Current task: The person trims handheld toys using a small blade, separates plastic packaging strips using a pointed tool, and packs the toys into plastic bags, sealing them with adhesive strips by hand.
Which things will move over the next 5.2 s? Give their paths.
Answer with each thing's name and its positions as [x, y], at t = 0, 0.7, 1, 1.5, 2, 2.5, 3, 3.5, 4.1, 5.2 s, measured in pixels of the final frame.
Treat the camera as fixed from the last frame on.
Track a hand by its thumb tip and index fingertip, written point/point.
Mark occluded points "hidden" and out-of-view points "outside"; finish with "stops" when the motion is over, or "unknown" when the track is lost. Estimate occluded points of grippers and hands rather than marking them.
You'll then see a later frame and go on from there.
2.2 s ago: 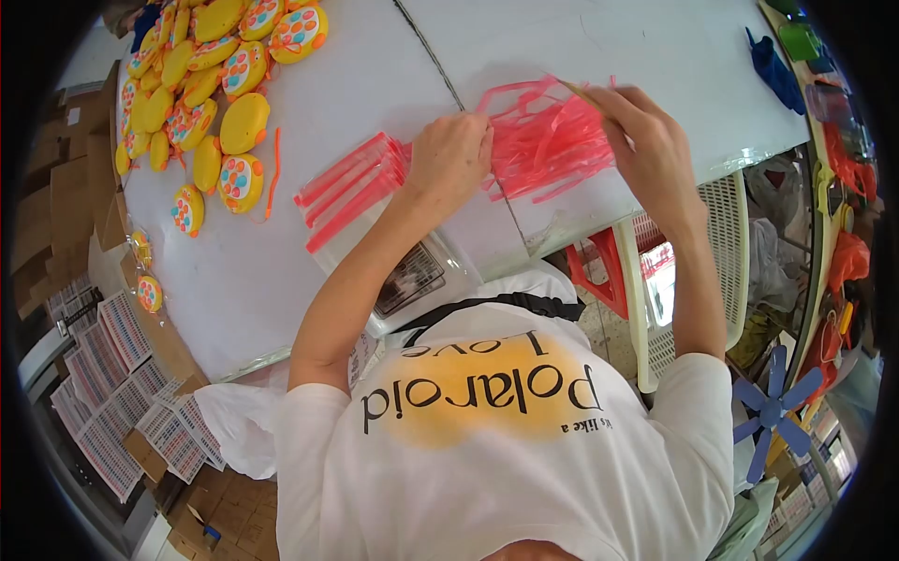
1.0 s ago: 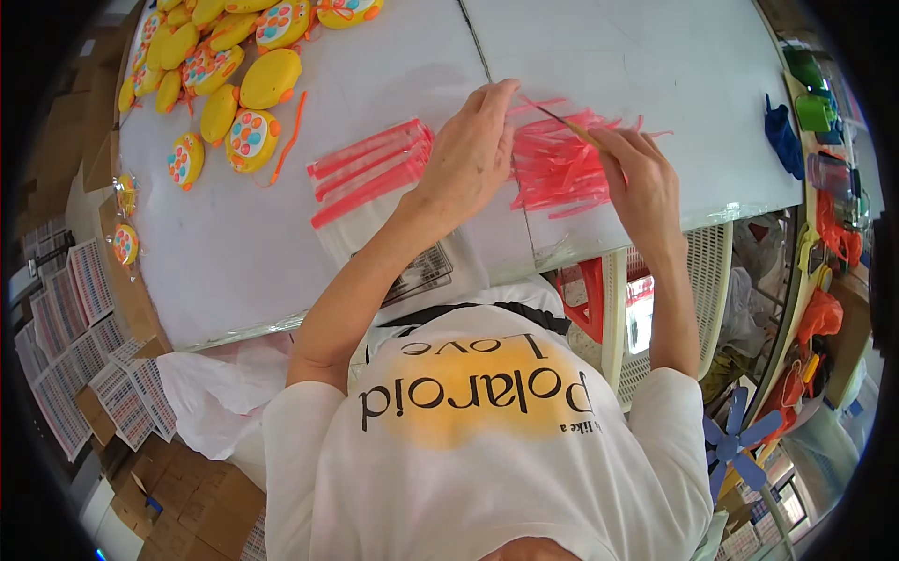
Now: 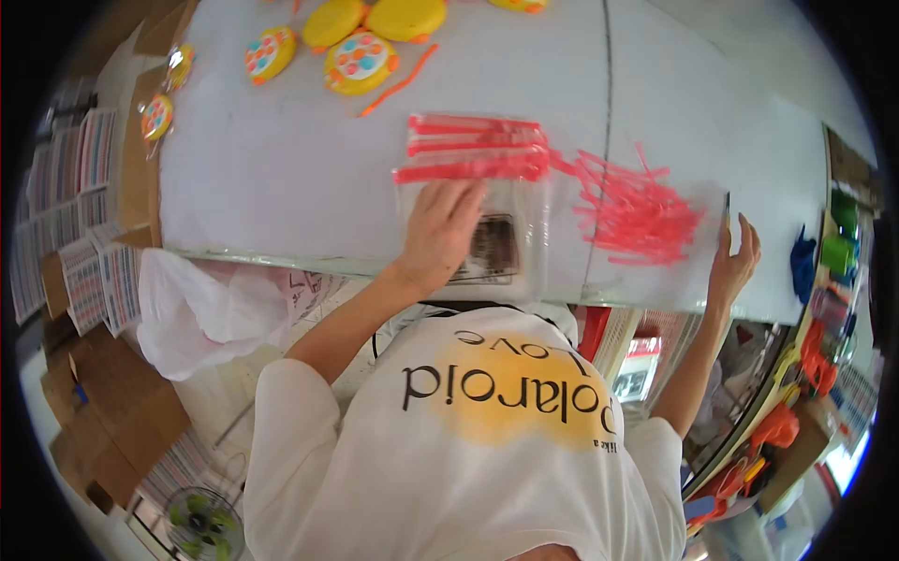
yellow duck pop toy: [406, 17] [415, 36] [477, 64] [470, 96] [487, 80] [481, 152] [494, 205] [479, 256] [487, 256] [492, 255]
clear printed plastic bag: hidden hidden hidden hidden [468, 225] [471, 233] [465, 240] [464, 242] [486, 238] [477, 248]
pink adhesive liner strip: hidden hidden hidden hidden hidden hidden hidden [466, 175] [586, 172] hidden
left hand: [474, 220]/[481, 193] [475, 212]/[466, 155] [469, 210]/[449, 144] [472, 211]/[465, 151] [469, 206]/[437, 140] [470, 219]/[478, 203] [435, 176]/[443, 179] [451, 185]/[468, 183] [442, 187]/[455, 188] [440, 196]/[454, 193]
right hand: [730, 225]/[742, 211] [414, 53]/outside [472, 73]/[464, 10] [480, 103]/[437, 58] [481, 79]/[490, 50] [507, 171]/[505, 126] [520, 198]/[509, 163] [469, 185]/[465, 173] [611, 171]/[611, 163] [534, 210]/[549, 192]

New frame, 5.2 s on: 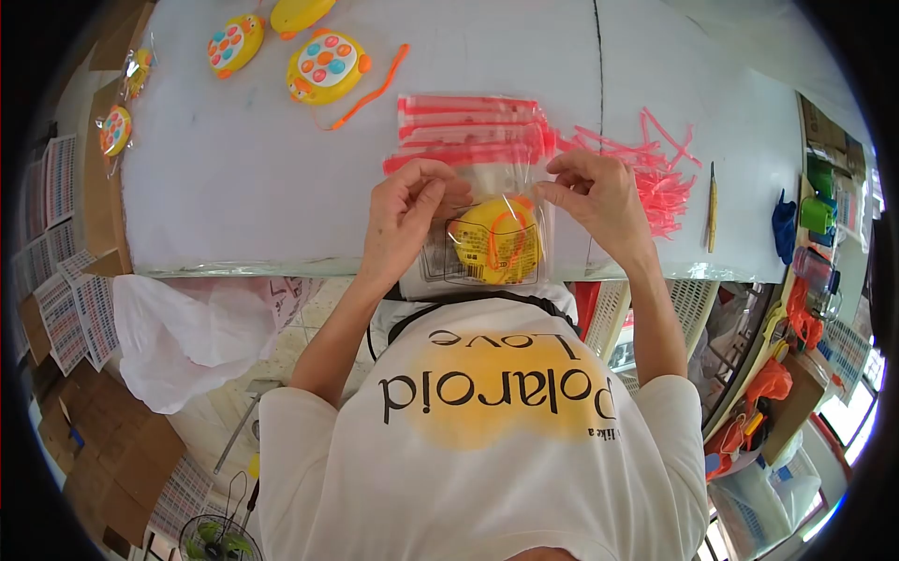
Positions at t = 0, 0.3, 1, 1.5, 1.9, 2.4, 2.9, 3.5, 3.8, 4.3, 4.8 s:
yellow duck pop toy: [499, 240] [495, 242] [388, 251] hidden hidden hidden hidden hidden hidden hidden hidden
yellow duck pop toy: [326, 67] [326, 67] [326, 67] [318, 80] [376, 35] [529, 92] [573, 163] outside [479, 75] [541, 153] [500, 180]
clear printed plastic bag: [485, 234] [479, 237] [389, 244] hidden hidden hidden hidden hidden hidden hidden hidden
clear printed plastic bag: hidden hidden hidden [332, 231] [431, 204] [458, 215] [471, 232] [479, 227] [479, 227] [477, 224] [463, 228]
left hand: [440, 182]/[455, 178] [436, 187]/[451, 182] [320, 222]/[312, 231] [156, 162]/[142, 144] [460, 212]/[460, 177] [443, 202]/[417, 149] [411, 233]/[400, 210] [476, 208]/[482, 176] [474, 204]/[483, 185] [473, 212]/[482, 194] [421, 181]/[422, 168]
right hand: [541, 190]/[553, 171] [539, 189]/[547, 180] [528, 182]/[504, 188] [329, 97]/[282, 76] [373, 55]/[349, 12] [531, 112]/[531, 56] [580, 179]/[582, 138] outside [506, 88]/[501, 27] [559, 179]/[547, 124] [523, 193]/[518, 133]

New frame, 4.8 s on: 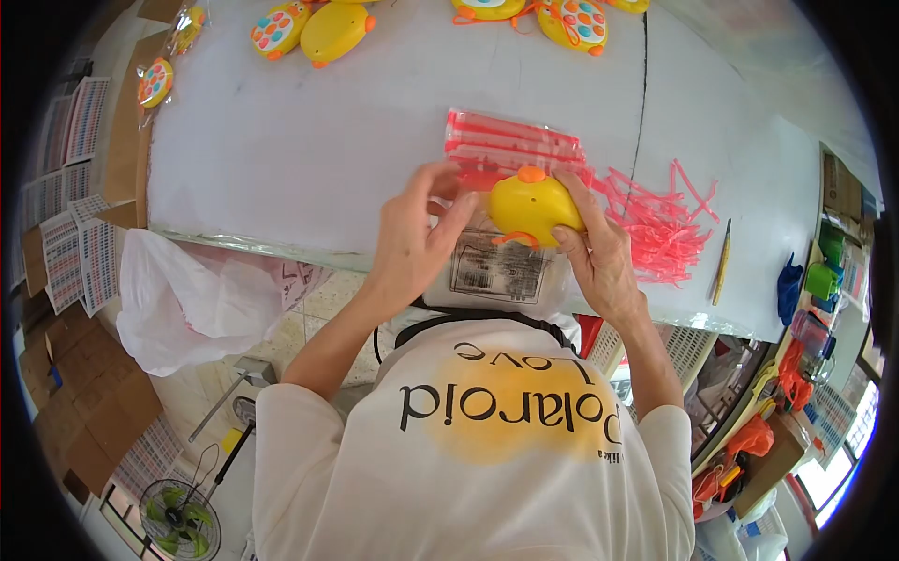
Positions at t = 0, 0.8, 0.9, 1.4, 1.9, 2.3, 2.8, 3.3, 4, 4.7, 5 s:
yellow duck pop toy: [535, 209] [516, 273] [516, 270] [528, 257] [526, 257] [523, 256] [163, 22] hidden hidden hidden hidden
yellow duck pop toy: [572, 24] [572, 24] [572, 24] [572, 24] [572, 24] [572, 24] [572, 24] [616, 72] [560, 214] [518, 223] [515, 270]
clear printed plastic bag: [497, 250] [502, 258] [503, 256] [513, 248] [511, 250] [507, 255] [144, 46] hidden hidden hidden hidden
pink adhesive liner strip: hidden hidden [499, 181] [679, 179] hidden hidden hidden hidden hidden hidden hidden
left hand: [464, 198]/[466, 185] [491, 200]/[502, 194] [486, 199]/[495, 193] [470, 197]/[480, 195] [468, 198]/[479, 196] [448, 198]/[455, 206] [128, 126]/[114, 125] [490, 218]/[502, 194] [506, 232]/[515, 214] [468, 189]/[471, 161] [479, 190]/[491, 180]
right hand: [557, 226]/[562, 169] [512, 195]/[510, 181] [516, 192]/[515, 181] [689, 190]/[689, 188] [578, 211]/[579, 192] [583, 224]/[577, 220] [596, 54]/[595, 11] [620, 93]/[633, 63] [579, 241]/[567, 197] [553, 224]/[542, 186] [537, 221]/[537, 209]

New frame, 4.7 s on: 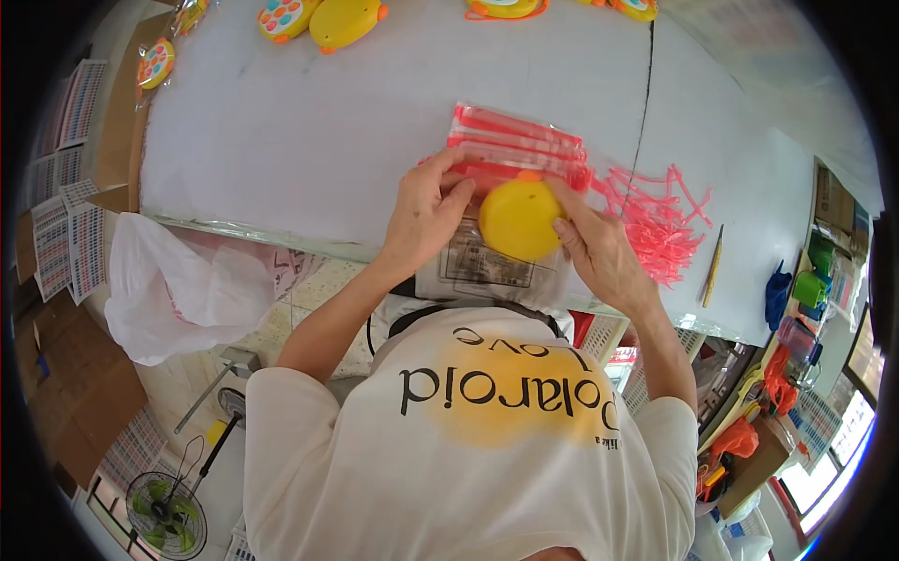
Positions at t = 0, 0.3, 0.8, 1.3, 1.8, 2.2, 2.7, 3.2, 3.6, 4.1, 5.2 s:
yellow duck pop toy: [523, 219] [518, 265] [515, 266] [524, 258] [524, 258] [522, 262] [194, 32] hidden hidden hidden hidden
yellow duck pop toy: outside outside outside outside outside outside outside outside [484, 39] [544, 141] hidden
clear printed plastic bag: [492, 247] [502, 246] [505, 251] [512, 242] [509, 245] [506, 253] [154, 44] hidden hidden hidden hidden
pink adhesive liner strip: hidden hidden [496, 178] [677, 182] hidden hidden hidden hidden hidden hidden hidden
left hand: [474, 182]/[477, 155] [485, 184]/[496, 175] [486, 194]/[494, 190] [480, 192]/[486, 192] [479, 192]/[485, 191] [475, 205]/[477, 211] [119, 74]/[119, 71] outside [472, 21]/[470, 9] [536, 114]/[535, 108] [508, 217]/[522, 173]
right hand: [557, 221]/[548, 183] [541, 217]/[542, 205] [508, 186]/[510, 178] [699, 192]/[699, 187] [585, 214]/[580, 203] [595, 236]/[582, 236] [621, 198]/[608, 189] [683, 176]/[685, 148] [552, 161]/[538, 139] [592, 136]/[568, 123] outside

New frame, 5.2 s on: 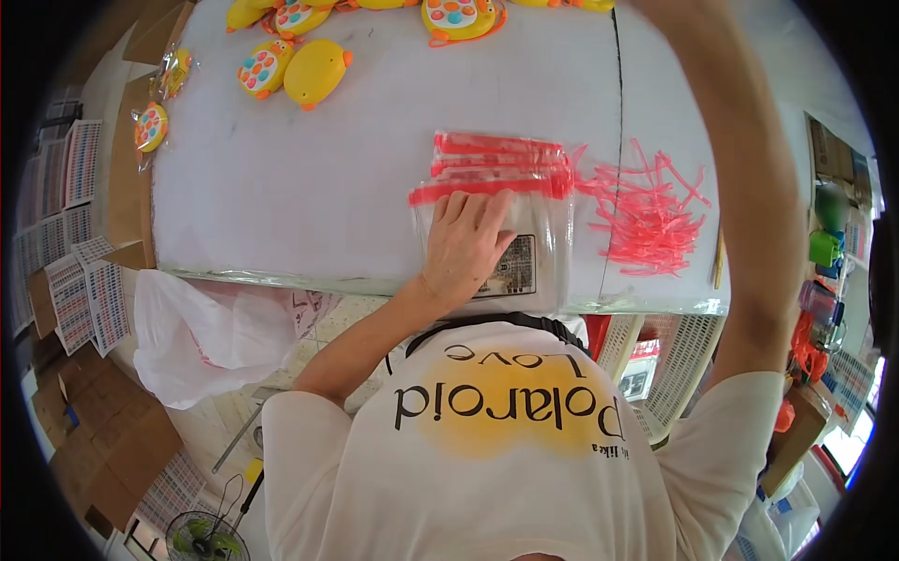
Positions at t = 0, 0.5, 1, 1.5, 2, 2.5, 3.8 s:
yellow duck pop toy: hidden [531, 224] [515, 211] [509, 277] [508, 277] [513, 260] [84, 158]
clear printed plastic bag: [489, 252] [489, 257] [488, 263] [498, 258] [499, 263] [508, 246] [87, 168]
pink adhesive liner strip: hidden hidden hidden hidden [492, 196] [659, 168] hidden
left hand: [500, 234]/[503, 190] [484, 235]/[492, 204] [466, 233]/[464, 213] [474, 203]/[487, 204] [480, 213]/[489, 212] [462, 210]/[470, 210] [93, 196]/[82, 190]
right hand: outside [557, 239]/[544, 184] [537, 227]/[538, 170] [540, 236]/[534, 223] [505, 194]/[504, 186] [688, 167]/[685, 158] [448, 93]/[434, 69]

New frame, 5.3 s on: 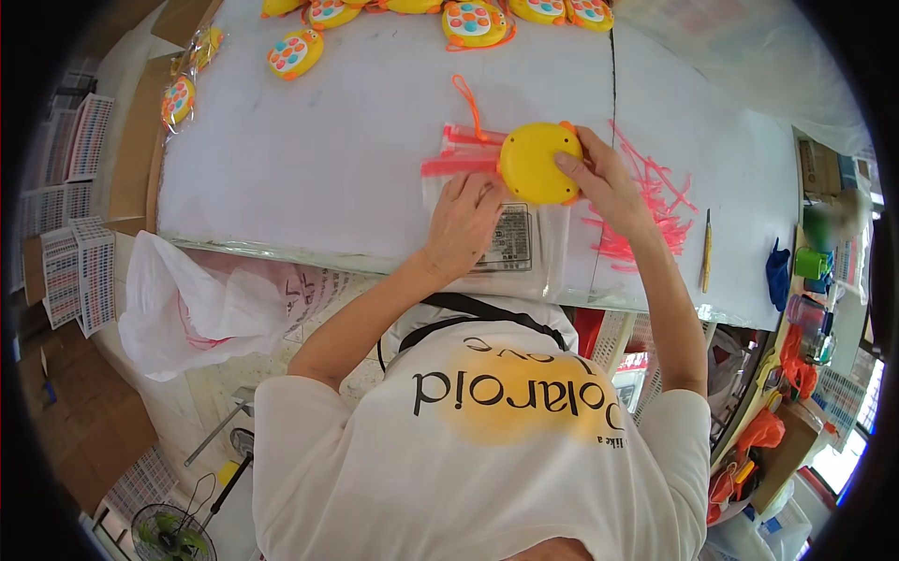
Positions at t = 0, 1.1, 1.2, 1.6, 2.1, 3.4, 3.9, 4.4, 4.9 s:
yellow duck pop toy: [541, 163] [559, 172] [552, 164] [547, 183] [528, 167] [512, 238] [515, 231] [513, 227] [472, 205]
clear printed plastic bag: [499, 234] [489, 240] [491, 240] [491, 246] [494, 239] [500, 240] [496, 234] [493, 237] [466, 213]
pink adhesive liner strip: hidden hidden hidden hidden hidden [522, 139] [630, 135] stops
left hand: [494, 209]/[503, 184] [490, 193]/[502, 167] [492, 192]/[501, 164] [491, 200]/[500, 179] [467, 182]/[464, 163] [468, 170]/[477, 167] [463, 174]/[470, 172] [458, 173]/[466, 173] [394, 164]/[389, 162]
right hand: [553, 157]/[554, 135] [576, 192]/[562, 154] [571, 183]/[559, 149] [561, 193]/[553, 156] [541, 182]/[546, 139] [544, 141]/[547, 136] [666, 154]/[666, 144] [563, 187]/[561, 185] [588, 197]/[576, 194]

